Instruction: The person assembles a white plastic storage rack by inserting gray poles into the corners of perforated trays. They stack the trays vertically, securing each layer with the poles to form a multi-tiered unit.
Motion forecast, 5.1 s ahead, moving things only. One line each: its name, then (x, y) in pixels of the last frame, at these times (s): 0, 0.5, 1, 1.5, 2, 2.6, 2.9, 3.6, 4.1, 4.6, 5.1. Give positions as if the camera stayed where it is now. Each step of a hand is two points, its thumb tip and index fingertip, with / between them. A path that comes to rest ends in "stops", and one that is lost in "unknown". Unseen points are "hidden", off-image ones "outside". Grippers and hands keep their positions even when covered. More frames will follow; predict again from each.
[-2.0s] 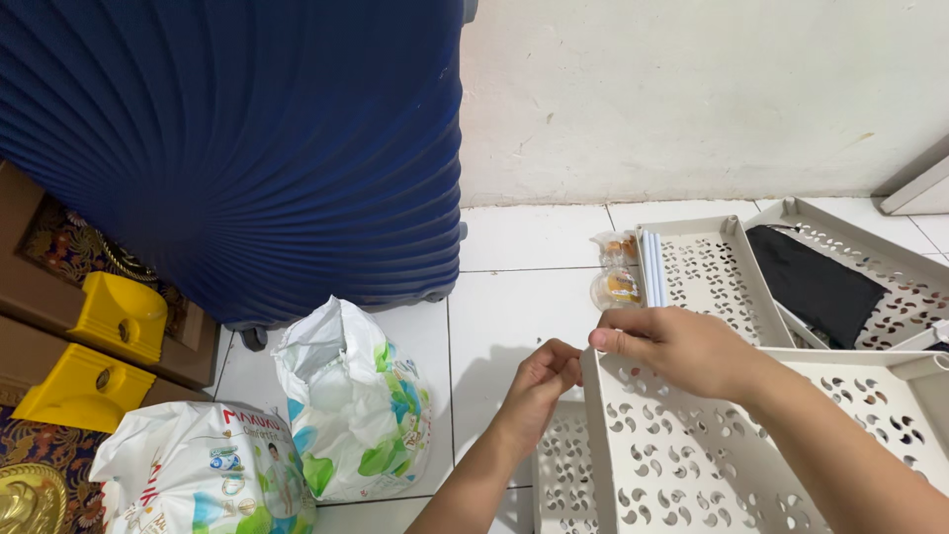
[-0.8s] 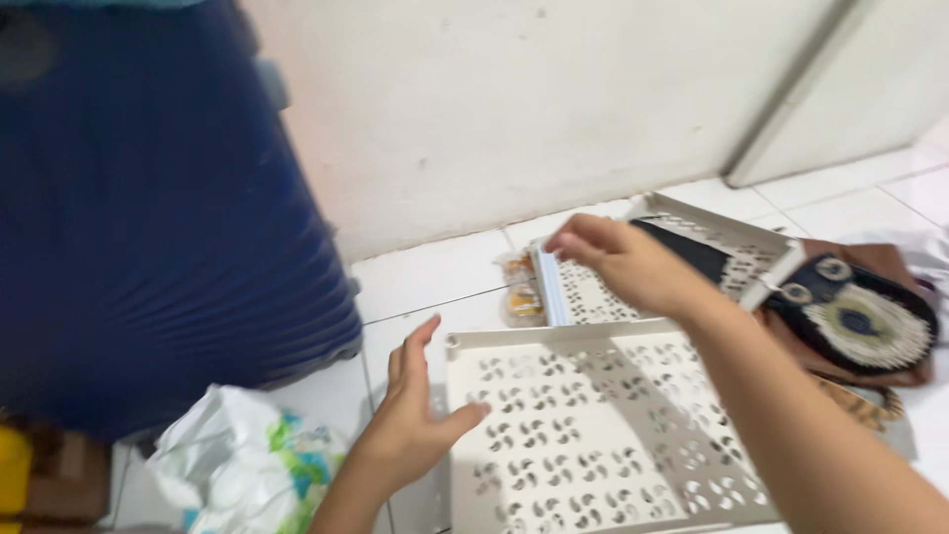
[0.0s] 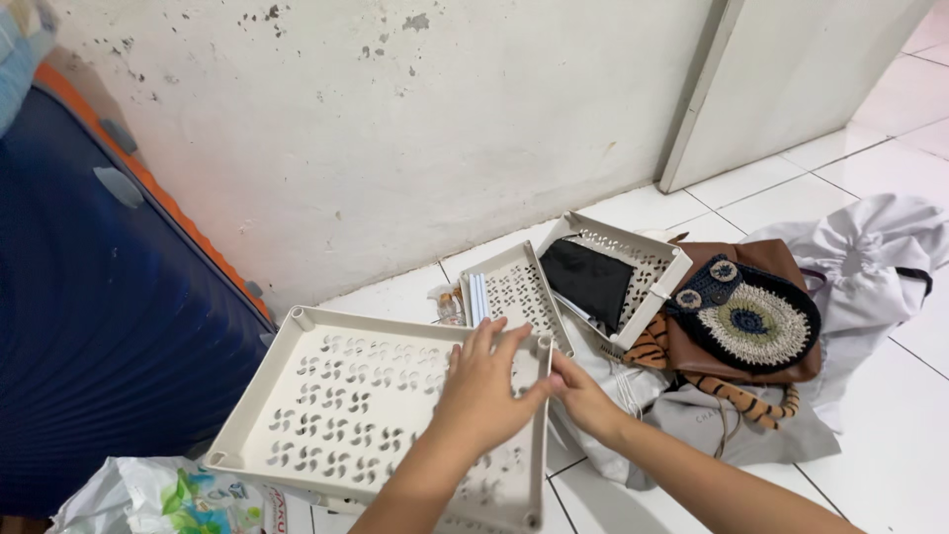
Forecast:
white perforated rack tray: (389, 415) (399, 431) (347, 480) (287, 484) (358, 341) (364, 341) (356, 344) (342, 341) stops
wheeled rack base with poles: (454, 510) (546, 480) (520, 501) (521, 480) (473, 478) (493, 477) (490, 464) (493, 452) (497, 436) stops
left hand: (560, 381)/(527, 319) (493, 371)/(492, 349) (428, 411)/(442, 396) (404, 371)/(398, 283) (394, 379)/(366, 401) (415, 369)/(386, 394) (410, 359)/(383, 389) (404, 342)/(394, 381) (408, 343)/(396, 379) (420, 347)/(411, 378) (419, 346)/(412, 380)
right hand: (544, 380)/(535, 353) (529, 389)/(513, 389) (481, 425)/(472, 404) (486, 359)/(475, 358) (518, 325)/(529, 299) (442, 447)/(429, 462) (441, 437)/(434, 450) (439, 419)/(416, 432) (432, 416)/(424, 421) (439, 411)/(447, 421) (446, 413)/(451, 422)

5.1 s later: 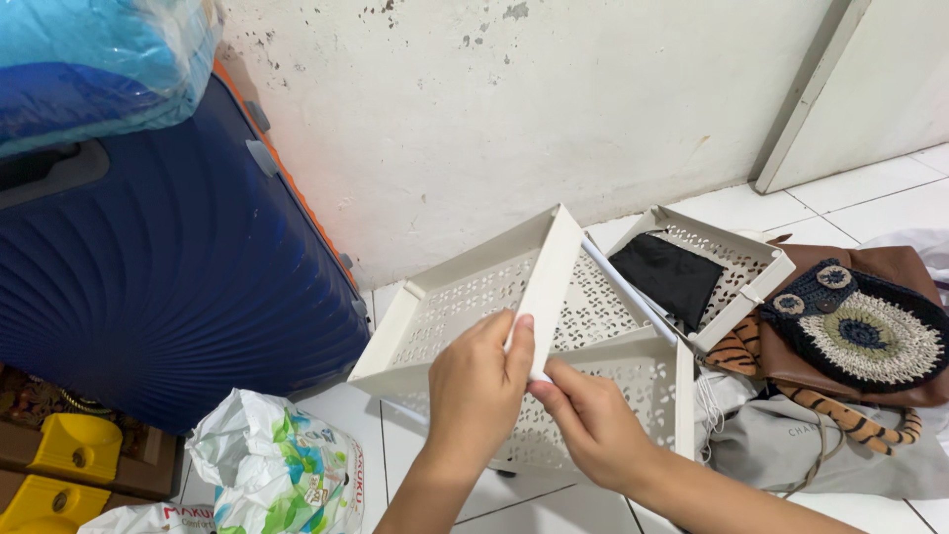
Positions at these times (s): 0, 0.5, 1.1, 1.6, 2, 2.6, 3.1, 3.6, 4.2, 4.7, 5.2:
white perforated rack tray: (472, 304) (479, 297) (463, 300) (497, 334) (507, 341) (505, 354) (485, 336) (473, 324) (476, 337) (445, 381) (438, 329)
wheeled rack base with poles: (593, 408) (598, 401) (592, 406) (706, 479) (709, 476) (705, 480) (689, 490) (602, 495) (631, 501) (594, 512) (562, 494)
left hand: (526, 316)/(514, 348) (535, 322)/(518, 353) (520, 307)/(505, 337) (442, 303)/(469, 329) (487, 376)/(480, 328) (478, 367)/(476, 348) (439, 343)/(435, 331) (402, 333)/(385, 354) (471, 337)/(449, 343) (518, 297)/(529, 297) (571, 325)/(567, 315)
right hand: (539, 385)/(541, 394) (540, 389)/(533, 400) (547, 388)/(536, 380) (509, 422)/(488, 436) (519, 419)/(502, 434) (517, 405)/(520, 390) (635, 356)/(623, 380) (597, 350)/(600, 331) (640, 351)/(612, 366) (587, 392)/(563, 412) (610, 397)/(600, 430)

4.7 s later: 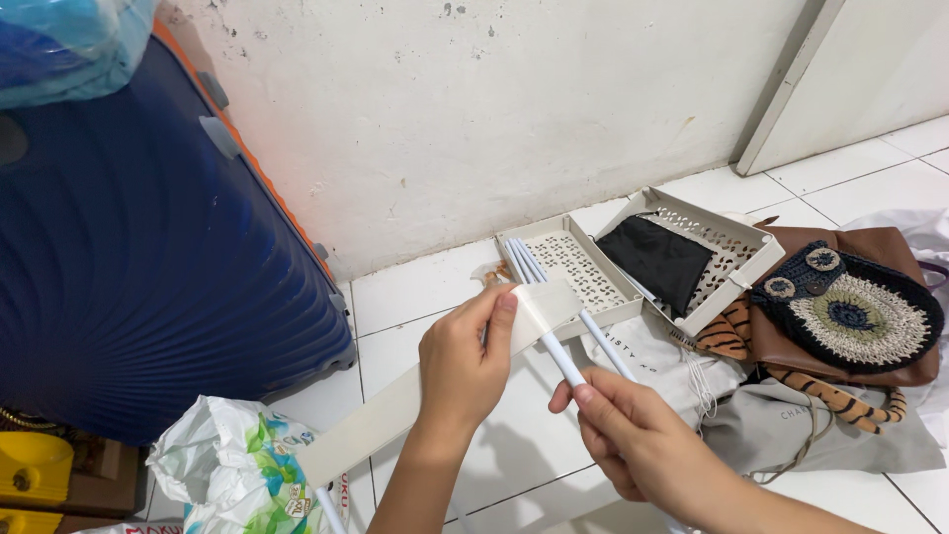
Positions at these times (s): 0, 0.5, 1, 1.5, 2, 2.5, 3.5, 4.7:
white perforated rack tray: (430, 386) (422, 329) (453, 361) (465, 363) (466, 359) (459, 367) (458, 394) (466, 384)
wheeled rack base with poles: (593, 519) (555, 496) (430, 454) hidden hidden hidden hidden (508, 461)
white perforated tray: (571, 271) (571, 271) (571, 271) (571, 271) (571, 271) (629, 177) (723, 334) (669, 346)
left hand: (509, 292)/(519, 291) (569, 322)/(563, 310) (599, 420)/(596, 401) (564, 387)/(547, 329) (561, 407)/(549, 341) (557, 414)/(550, 347) (558, 416)/(537, 363) (562, 406)/(546, 348)
right hand: (582, 390)/(557, 412) (603, 393)/(593, 428) (604, 447)/(587, 461) (623, 381)/(612, 376) (587, 332)/(579, 296) (624, 328)/(612, 316) (752, 435)/(744, 421) (661, 370)/(649, 346)

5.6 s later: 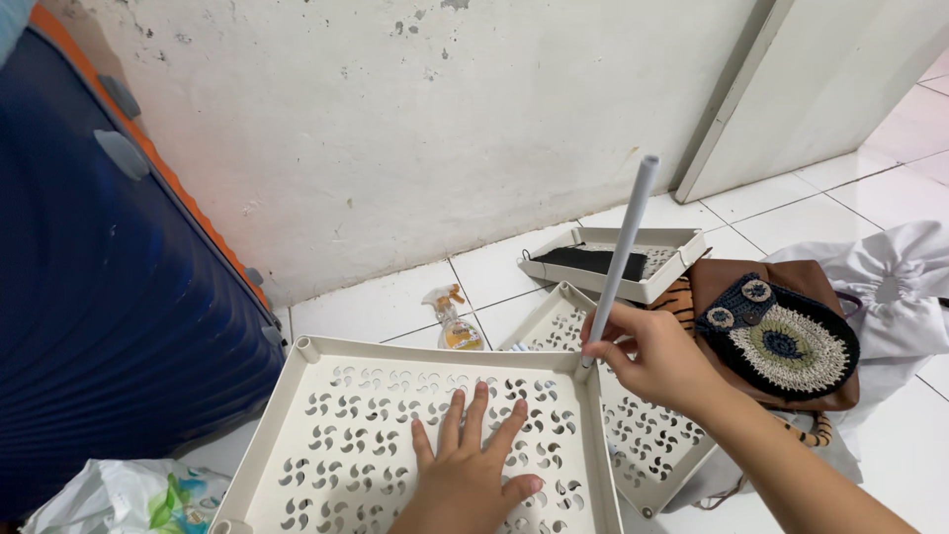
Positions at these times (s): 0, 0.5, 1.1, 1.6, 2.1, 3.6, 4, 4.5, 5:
white perforated rack tray: (430, 445) (424, 441) (428, 442) (422, 435) (422, 421) hidden (420, 417) (424, 415) (440, 423)
gray pole: hidden hidden hidden (616, 366) (706, 385) (649, 435) stops
gray pole: hidden hidden hidden hidden hidden hidden (578, 396) (576, 316) (669, 180)
left hand: (543, 481)/(520, 408) (539, 478)/(519, 404) (538, 471)/(518, 404) (534, 454)/(513, 389) (532, 445)/(510, 380) unknown
right hand: (590, 349)/(589, 335) (587, 353)/(586, 344) (601, 448)/(593, 412) (643, 405)/(638, 394) (639, 477)/(641, 462) (597, 436)/(587, 419) (603, 430)/(595, 411) (607, 400)/(600, 387) (693, 254)/(656, 243)

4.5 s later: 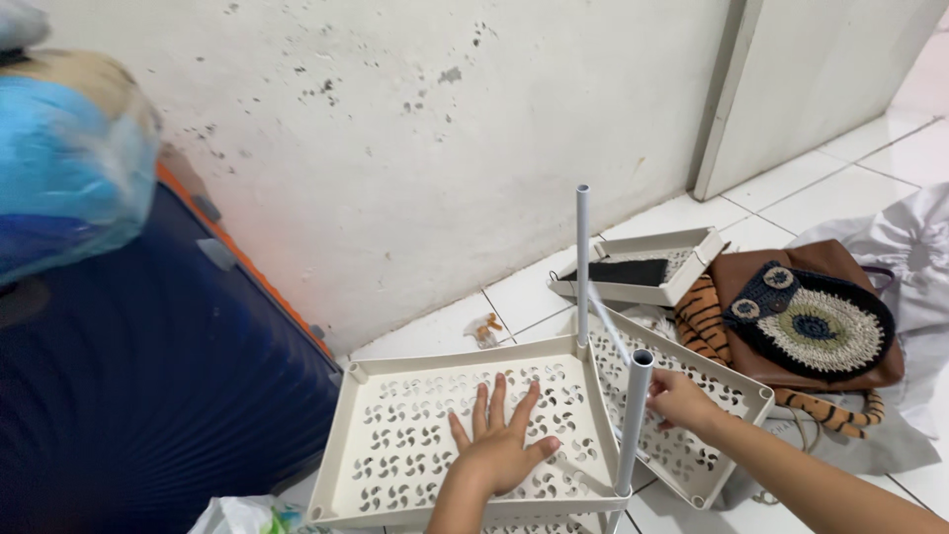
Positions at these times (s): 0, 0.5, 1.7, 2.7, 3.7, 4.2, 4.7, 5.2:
white perforated rack tray: (467, 433) (483, 434) (440, 435) (472, 381) (467, 369) (470, 365) (502, 366) (468, 391)
wheeled rack base with poles: (526, 525) outside outside (495, 513) (495, 513) (495, 513) (457, 461) outside
gray pole: (608, 323) (649, 197) (524, 321) (579, 392) (557, 272) stops
gray pole: hidden hidden hidden hidden (562, 406) (574, 370) (637, 294) (645, 380)
left hand: (561, 440)/(535, 385) outside/(390, 487) outside (556, 492)/(515, 477) (552, 477)/(506, 474) (560, 460)/(513, 453) (618, 443)/(570, 410) (486, 524)/(480, 504)
right hand: (647, 402)/(639, 391) (671, 264)/(641, 258) (516, 396)/(506, 377) (566, 472)/(565, 459) (628, 451)/(619, 406) (625, 392)/(626, 410) (652, 342)/(651, 346) (608, 396)/(622, 385)

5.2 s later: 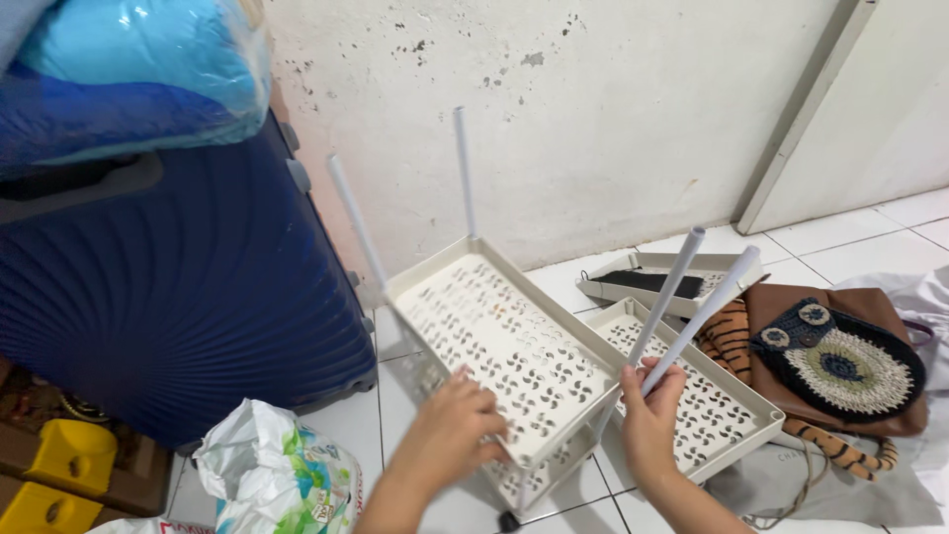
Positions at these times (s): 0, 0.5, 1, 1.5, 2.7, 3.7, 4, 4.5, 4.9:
white perforated rack tray: (501, 344) (468, 324) (475, 325) (476, 323) (511, 340) (482, 376) stops
wheeled rack base with poles: (526, 467) (430, 408) (440, 483) stops
white perforated tray: (690, 393) (690, 393) (690, 393) (690, 393) (761, 154) (580, 174) (581, 185) (553, 176) (517, 169)
gray pole: (357, 223) (357, 223) (357, 223) (357, 223) (357, 223) (383, 277) (387, 293) (395, 293) (407, 301)
gray pole: (700, 320) (627, 322) (551, 324) (566, 326) (700, 346) stops
left hand: (506, 458)/(502, 440) (560, 410)/(543, 396) (563, 411)/(548, 392) (563, 400)/(549, 388) (620, 409)/(624, 382) (339, 287)/(346, 270) (342, 294)/(349, 291) (347, 292)/(354, 292) (356, 293)/(366, 295)
right hand: (630, 371)/(644, 365) (607, 358)/(598, 356) (582, 380)/(576, 376) (575, 388)/(584, 375) (852, 207)/(847, 189) (754, 212)/(737, 198) (763, 231)/(746, 218) (614, 270)/(568, 203) (329, 276)/(262, 208)

